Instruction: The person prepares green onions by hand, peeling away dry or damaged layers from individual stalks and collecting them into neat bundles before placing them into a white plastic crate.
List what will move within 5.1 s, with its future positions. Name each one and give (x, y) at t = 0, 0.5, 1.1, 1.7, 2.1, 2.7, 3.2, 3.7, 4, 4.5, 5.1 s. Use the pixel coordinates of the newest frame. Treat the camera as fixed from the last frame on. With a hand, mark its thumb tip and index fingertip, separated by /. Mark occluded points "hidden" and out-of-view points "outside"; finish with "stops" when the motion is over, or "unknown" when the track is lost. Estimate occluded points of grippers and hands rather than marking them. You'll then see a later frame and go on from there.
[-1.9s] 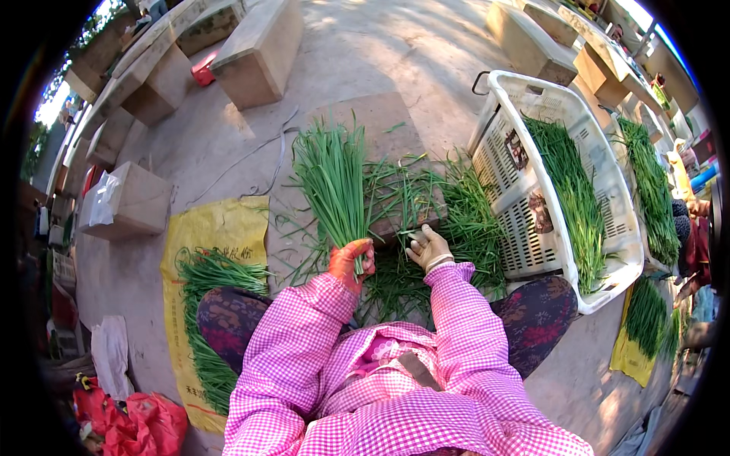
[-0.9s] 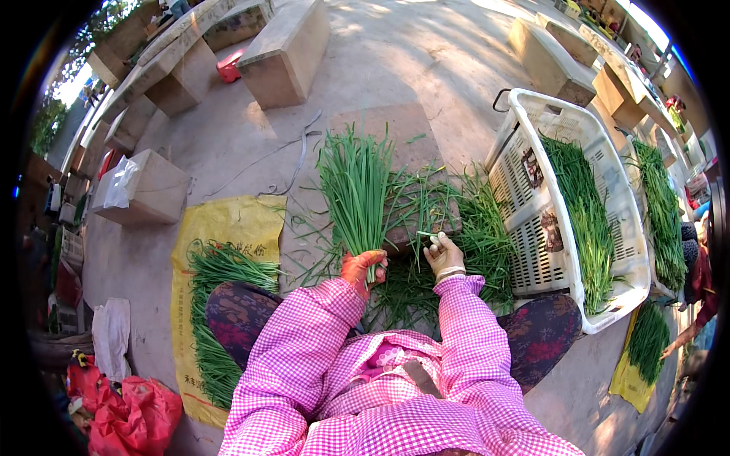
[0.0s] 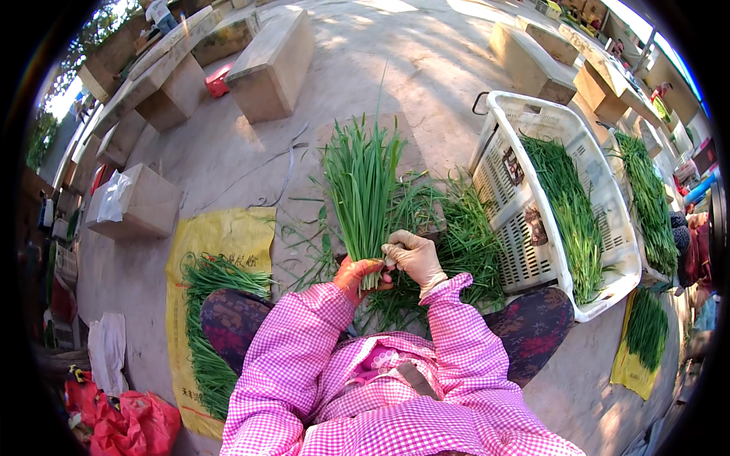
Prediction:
bunch of trimmed green onions: (363, 199) (378, 203) (390, 197) (399, 194) (395, 191) (411, 203) (383, 188) (407, 187) (441, 200) (423, 205) (401, 208)
left hand: (379, 262)/(384, 254) (379, 270)/(377, 266) (384, 276)/(381, 274) (390, 271)/(389, 272) (387, 273)/(388, 267) (386, 282)/(391, 269) (374, 256)/(374, 254) (410, 260)/(399, 243) (424, 288)/(406, 248) (425, 284)/(430, 274) (409, 280)/(402, 278)
right hand: (385, 247)/(386, 247) (473, 187)/(466, 184) (588, 165)/(565, 163) (464, 209)/(460, 201) (526, 177)/(509, 182) (476, 204)/(481, 192) (486, 189)/(475, 194) (404, 237)/(401, 213) (428, 217)/(425, 211) (429, 211)/(417, 207) (428, 220)/(432, 205)

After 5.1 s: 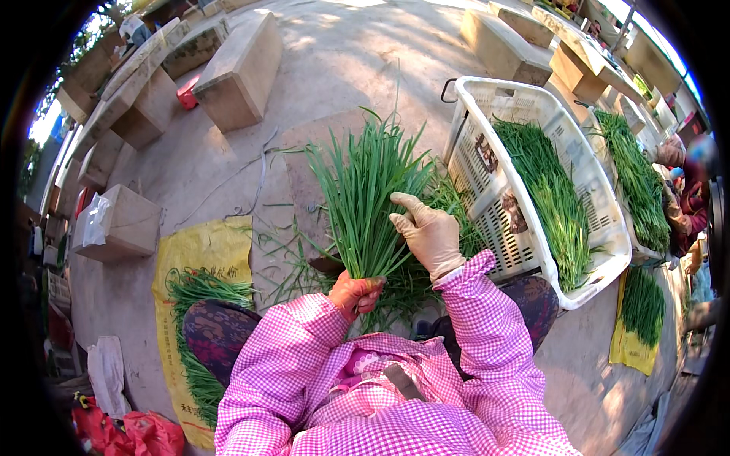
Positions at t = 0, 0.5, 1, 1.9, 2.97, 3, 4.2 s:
bunch of trimmed green onions: (367, 207) (369, 206) (373, 214) (361, 209) (350, 212) (351, 212) (276, 222)
left hand: (381, 281)/(375, 279) (376, 285)/(369, 286) (378, 293)/(370, 288) (370, 283)/(360, 282) (368, 277)/(360, 271) (369, 276)/(361, 270) (201, 240)/(211, 219)
right hand: (394, 218)/(398, 202) (462, 179)/(455, 183) (418, 203)/(423, 193) (503, 169)/(492, 167) (448, 199)/(455, 168) (431, 201)/(440, 172) (382, 245)/(382, 241)

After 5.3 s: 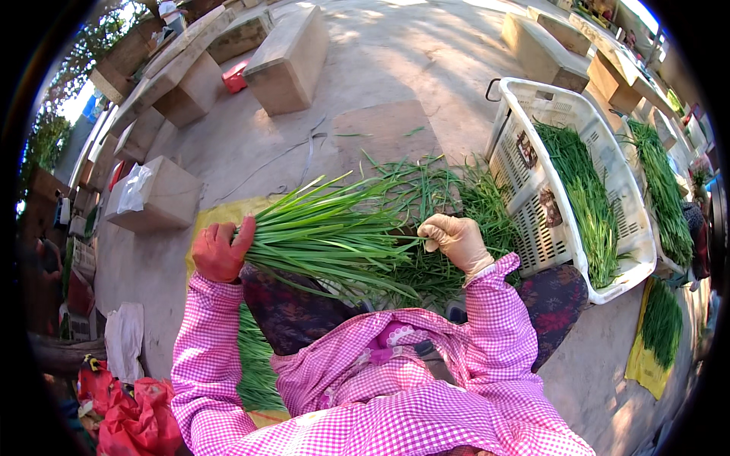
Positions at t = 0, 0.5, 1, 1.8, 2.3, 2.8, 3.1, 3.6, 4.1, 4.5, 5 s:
bunch of trimmed green onions: (319, 231) (283, 227) (277, 215) (295, 217) (315, 247) (206, 217) (127, 338) (248, 375) hidden hidden hidden
left hand: (239, 236)/(248, 216) (207, 231)/(210, 210) (199, 231)/(199, 209) (220, 231)/(222, 211) (243, 244)/(254, 230) (167, 264)/(151, 246) (180, 347)/(177, 350) (275, 372)/(280, 371) (265, 384)/(260, 384) (278, 366)/(268, 364) (279, 370)/(276, 371)
right hand: (425, 229)/(425, 226) (467, 206)/(467, 201) (437, 220)/(439, 200) (394, 249)/(388, 248) (415, 174)/(416, 156) (430, 163)/(415, 166) (426, 224)/(421, 228) (417, 234)/(412, 239) (410, 243)/(408, 248) (412, 250)/(410, 255) (407, 256)/(405, 260)

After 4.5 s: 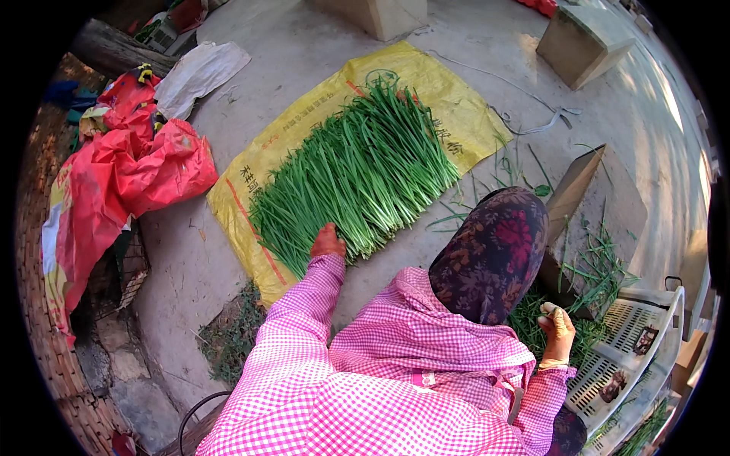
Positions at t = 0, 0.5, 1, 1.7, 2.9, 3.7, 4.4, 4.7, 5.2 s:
left hand: (341, 240)/(332, 227) (333, 241)/(330, 238) (312, 230)/(311, 231) (360, 254)/(348, 242) (371, 258)/(370, 263) (373, 268)/(374, 273) (361, 257)/(362, 258) (371, 264)/(370, 266) (366, 257)/(367, 259)

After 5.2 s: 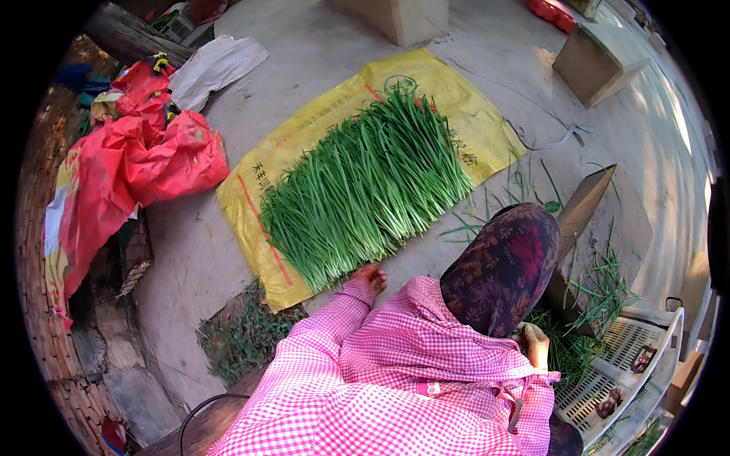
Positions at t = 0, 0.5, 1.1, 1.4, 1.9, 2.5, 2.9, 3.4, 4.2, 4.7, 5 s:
bunch of untrimmed green onions: hidden hidden hidden hidden hidden (598, 436) (595, 425) (595, 425) (625, 443) (653, 344) (666, 345)
left hand: (374, 263)/(375, 265) (320, 255)/(316, 248) (328, 275)/(320, 257) (332, 276)/(324, 247) (343, 206)/(345, 190) (574, 186)/(584, 167) (503, 370)/(513, 377) (587, 268)/(598, 243) (612, 448)/(595, 445) (648, 374)/(647, 357) (641, 369)/(651, 348)
right hand: (528, 326)/(519, 325) (523, 324)/(515, 324) (520, 327)/(512, 327) (535, 322)/(527, 318) (570, 333)/(584, 310) (591, 449)/(593, 455) (570, 434)/(583, 444) (568, 447)/(576, 448) outside/(607, 455) (589, 396)/(607, 378) (653, 387)/(672, 360)

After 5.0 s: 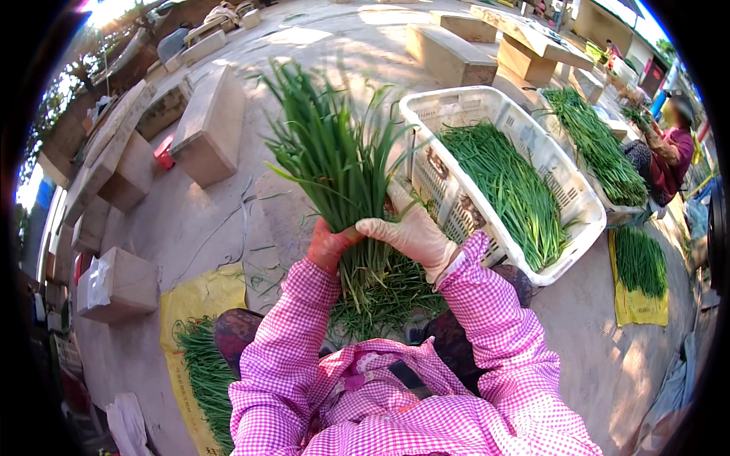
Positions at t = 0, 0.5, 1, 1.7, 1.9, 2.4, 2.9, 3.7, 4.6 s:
bunch of untrimmed green onions: (346, 188) (302, 202) (285, 205) (260, 218) (264, 228) (282, 239) (247, 254) (220, 231) (240, 227)
left hand: (366, 227)/(363, 200) (325, 223)/(320, 190) (287, 188)/(283, 170) (242, 198)/(239, 194) (257, 205)/(254, 203) (272, 226)/(274, 196) (212, 222)/(215, 218) (183, 235)/(188, 234) (200, 233)/(200, 228)
right hand: (359, 226)/(365, 171) (297, 209)/(303, 175) (274, 206)/(279, 169) (338, 273)/(339, 211) (296, 275)/(297, 209) (287, 264)/(277, 246) (303, 291)/(298, 286) (351, 270)/(350, 276) (331, 259)/(324, 251)

